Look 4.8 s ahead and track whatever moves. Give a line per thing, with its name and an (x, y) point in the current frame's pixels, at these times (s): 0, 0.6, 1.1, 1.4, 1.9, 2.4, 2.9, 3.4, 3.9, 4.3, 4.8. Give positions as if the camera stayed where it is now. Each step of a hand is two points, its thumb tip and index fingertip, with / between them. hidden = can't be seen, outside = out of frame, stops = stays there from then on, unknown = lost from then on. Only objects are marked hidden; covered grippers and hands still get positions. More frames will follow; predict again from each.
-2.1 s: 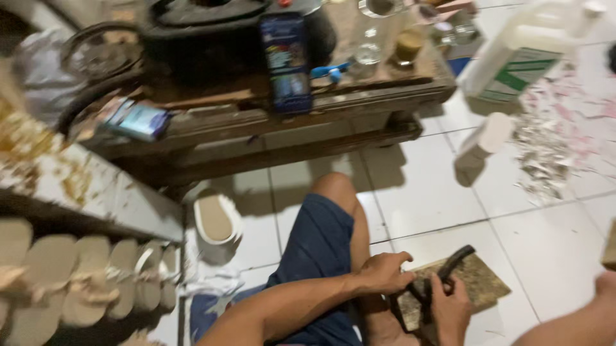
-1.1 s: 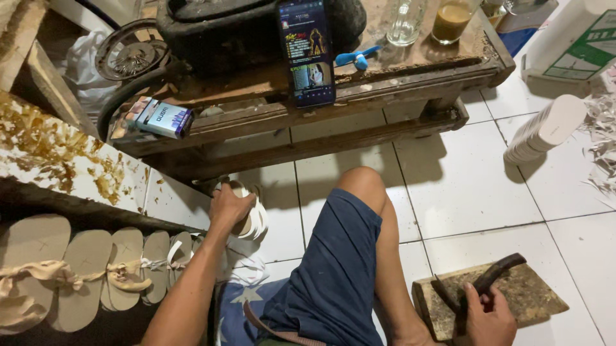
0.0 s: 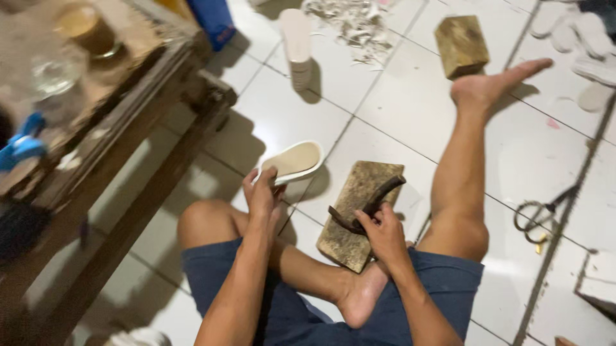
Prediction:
dark-handled cobbler's hammer: (372, 206) (377, 223) (406, 227) (380, 240) (390, 237) (395, 233) (404, 224) (386, 219) (390, 220) (392, 220) (396, 222)
flat worn wooden block: (359, 215) (369, 211) (372, 213) (361, 216) stops
tan sandal sole with white edging: (291, 161) (294, 180) (294, 180) (305, 174) (280, 177) (279, 176) (246, 227) outside outside outside (145, 323)
stack of white-edged tan soles: (137, 339) (137, 339) (137, 339) (137, 339) (137, 339) (137, 339) (137, 339) (137, 339) (137, 339) outside (155, 313)
left hand: (273, 167)/(260, 163) (337, 207)/(333, 190) (364, 245)/(337, 202) (312, 191)/(303, 162) (282, 192)/(265, 161) (292, 193)/(262, 160) (246, 231)/(234, 212) outside (112, 339)/outside outside/(108, 338) (126, 311)/(89, 329)
right hand: (359, 212)/(368, 209) (360, 228)/(366, 219) (387, 221)/(385, 219) (366, 235)/(374, 224) (368, 233)/(375, 225) (370, 230)/(378, 224) (376, 221)/(383, 215) (365, 208)/(374, 204) (367, 213)/(377, 211) (371, 215)/(378, 214) (371, 217)/(380, 215)

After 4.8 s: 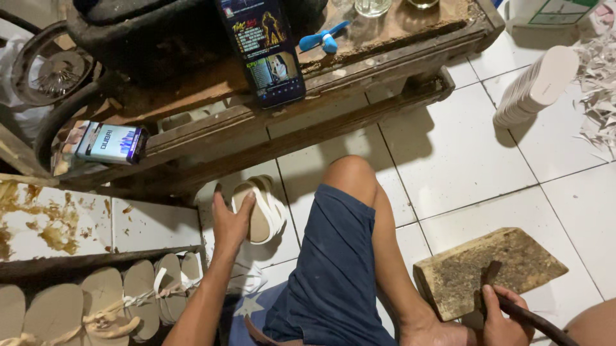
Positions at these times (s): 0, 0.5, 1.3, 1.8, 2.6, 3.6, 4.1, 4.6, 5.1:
dark-handled cobbler's hammer: (511, 309) (513, 310) (286, 271) (289, 218) outside (520, 224) (505, 266) (522, 340) (506, 322)
tan sandal sole with white edging: (252, 212) (255, 211) (258, 233) (256, 213) (443, 267) (480, 264) (470, 270) (472, 280) (461, 273)
stack of white-edged tan soles: (263, 211) (265, 211) (261, 229) (260, 214) stops
left hand: (254, 196)/(223, 187) (252, 193)/(238, 183) (240, 215)/(232, 207) (246, 218)/(218, 207) (434, 258)/(435, 251) (472, 261)/(476, 252) (476, 268)/(467, 264) (456, 275)/(459, 265) (450, 264)/(451, 256)
right hand: (485, 283)/(494, 288) (484, 288)/(492, 292) (264, 270)/(267, 272) (273, 207)/(278, 203) (481, 324)/(488, 309) (506, 246)/(518, 261) (493, 281)/(505, 297) (489, 311)/(485, 318) (469, 300)/(466, 310)

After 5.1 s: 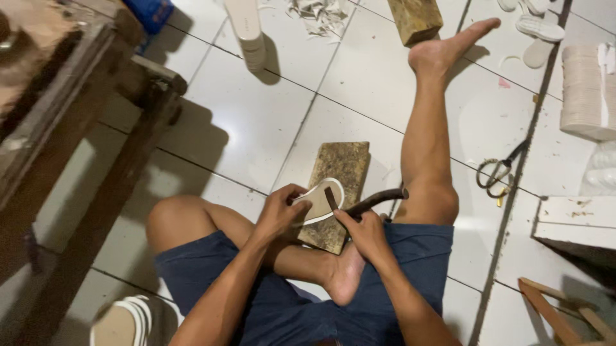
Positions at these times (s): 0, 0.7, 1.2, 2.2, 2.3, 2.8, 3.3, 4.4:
dark-handled cobbler's hammer: (367, 203) (361, 216) (342, 178) (331, 176) (334, 186) (338, 183) (336, 171) (338, 175)
tan sandal sole with white edging: (317, 202) (323, 197) (318, 203) (320, 204) (322, 204) (324, 206) (327, 210) (326, 215)
left hand: (307, 202)/(305, 193) (317, 194)/(313, 188) (314, 199)/(311, 192) stops
right hand: (338, 213)/(345, 219) (337, 225)/(345, 221) (336, 194)/(350, 196) (330, 196)/(344, 197) (332, 201)/(345, 200) (333, 201)/(349, 202) (332, 194)/(346, 196) (334, 195)/(346, 193)

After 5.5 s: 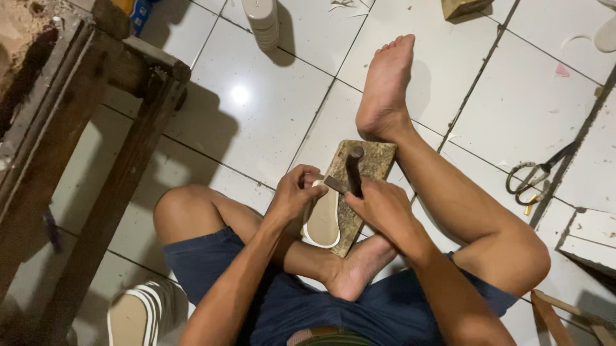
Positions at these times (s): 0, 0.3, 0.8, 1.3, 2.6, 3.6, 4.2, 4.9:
dark-handled cobbler's hammer: (352, 173) (351, 171) (356, 172) (353, 161) (344, 163) (347, 184) (347, 173) (349, 181)
tan sandal sole with white edging: (321, 214) (320, 214) (314, 209) (315, 208) (321, 204) (321, 210) (329, 206) (331, 207)
left hand: (325, 186)/(320, 173) (327, 186)/(320, 184) (324, 186)/(318, 174) (326, 191)/(319, 183) (324, 196)/(323, 187) (325, 191)/(318, 187) (322, 202)/(318, 194) (321, 202)/(315, 191)
right hand: (347, 194)/(359, 191) (343, 191)/(356, 188) (348, 190)/(362, 191) (348, 188)/(361, 183) (344, 183)/(357, 179) (343, 201)/(361, 202) (344, 196)/(358, 188) (344, 201)/(360, 198)

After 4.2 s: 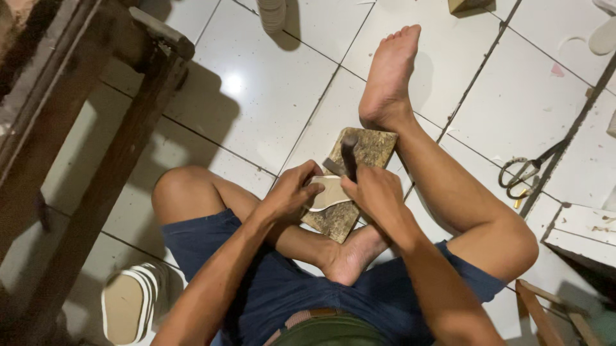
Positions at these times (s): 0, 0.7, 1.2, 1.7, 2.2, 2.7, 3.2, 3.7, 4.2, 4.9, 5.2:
dark-handled cobbler's hammer: (347, 160) (349, 167) (347, 157) (343, 155) (347, 162) (347, 155) (345, 152) (348, 152) (352, 155) (349, 147) (351, 154)
left hand: (322, 188)/(318, 180) (321, 188)/(315, 177) (321, 185)/(318, 181) (323, 181)/(318, 181) (324, 176)/(318, 173) (323, 185)/(318, 177) (323, 183)/(318, 177) (324, 177)/(318, 177) (327, 169)/(322, 167) (327, 176)/(323, 169) (325, 179)/(321, 172)

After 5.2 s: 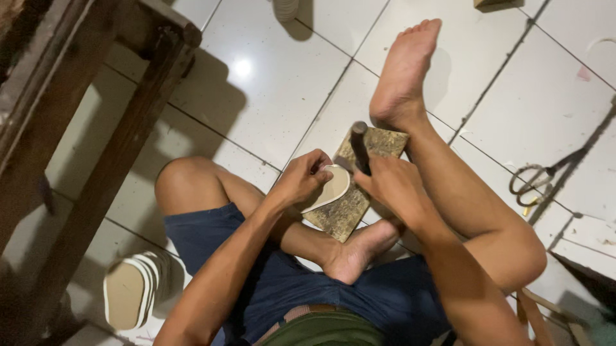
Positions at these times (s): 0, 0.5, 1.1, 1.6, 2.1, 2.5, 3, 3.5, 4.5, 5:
dark-handled cobbler's hammer: (359, 151) (356, 142) (354, 160) (358, 183) (379, 221) (370, 190) (361, 182) (373, 181) (383, 196) (370, 200)
tan sandal sole with white edging: (323, 189) (327, 185) (328, 187) (331, 185) (334, 188) (332, 193) (329, 195) (332, 193) (321, 173) (321, 176)
left hand: (331, 175)/(327, 168) (331, 176)/(326, 171) (331, 178)/(326, 175) (329, 180)/(325, 168) (327, 197)/(328, 177) (330, 195)/(323, 173) (333, 192)/(327, 168) (331, 193)/(326, 170) (322, 179)/(319, 163) (322, 183)/(319, 171)
right hand: (355, 174)/(373, 172) (353, 168)/(364, 164) (350, 178)/(366, 179) (355, 200)/(365, 194) (387, 219)/(382, 196) (365, 190)/(368, 167) (352, 184)/(350, 187) (363, 183)/(362, 199) (375, 205)/(376, 182) (366, 199)/(359, 205)

